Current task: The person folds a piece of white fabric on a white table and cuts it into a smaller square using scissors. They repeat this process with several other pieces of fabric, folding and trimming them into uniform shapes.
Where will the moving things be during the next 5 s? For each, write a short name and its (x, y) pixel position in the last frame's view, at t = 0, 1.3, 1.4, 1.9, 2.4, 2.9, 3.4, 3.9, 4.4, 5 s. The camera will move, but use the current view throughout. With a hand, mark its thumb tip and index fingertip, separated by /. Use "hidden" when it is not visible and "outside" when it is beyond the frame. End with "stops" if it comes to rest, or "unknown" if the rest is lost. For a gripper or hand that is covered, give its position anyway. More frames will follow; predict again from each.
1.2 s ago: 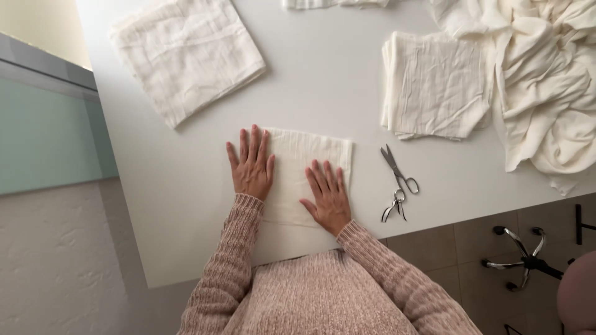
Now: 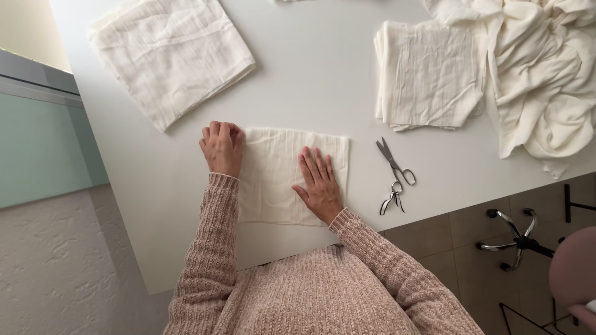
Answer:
small folded white fabric piece: (289, 177) (294, 183) (294, 185) (301, 187) (320, 197) (316, 205) (305, 198) (302, 202) (300, 194) (300, 194)
left hand: (242, 135)/(236, 132) (263, 152)/(261, 145) (264, 159)/(256, 144) (271, 208)/(267, 203) (386, 247)/(389, 245) (366, 254)/(367, 243) (279, 220)/(271, 208) (291, 235)/(285, 218) (261, 223)/(256, 217) (259, 221)/(250, 215)
right hand: (290, 184)/(299, 155) (263, 155)/(259, 137) (264, 155)/(263, 144) (304, 171)/(301, 171) (393, 167)/(393, 161) (368, 174)/(370, 170) (277, 156)/(278, 153) (286, 159)/(286, 157) (273, 147)/(272, 142) (274, 151)/(277, 144)

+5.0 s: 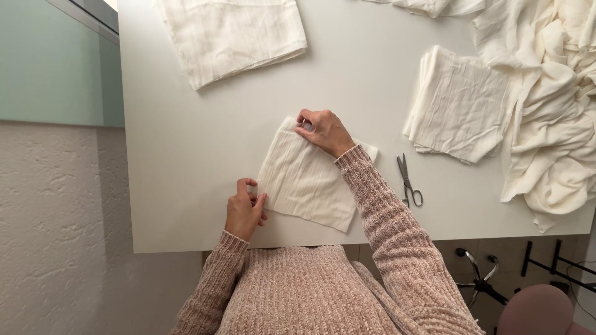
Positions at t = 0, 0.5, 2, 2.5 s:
small folded white fabric piece: (311, 177) (323, 175) (327, 168) (327, 168)
left hand: (264, 193)/(256, 186) (296, 144)/(301, 119) (306, 144)/(307, 119) (304, 145)/(301, 119)
right hand: (296, 130)/(300, 123) (304, 123)/(303, 116) (332, 175)/(359, 153) (308, 149)/(329, 125)

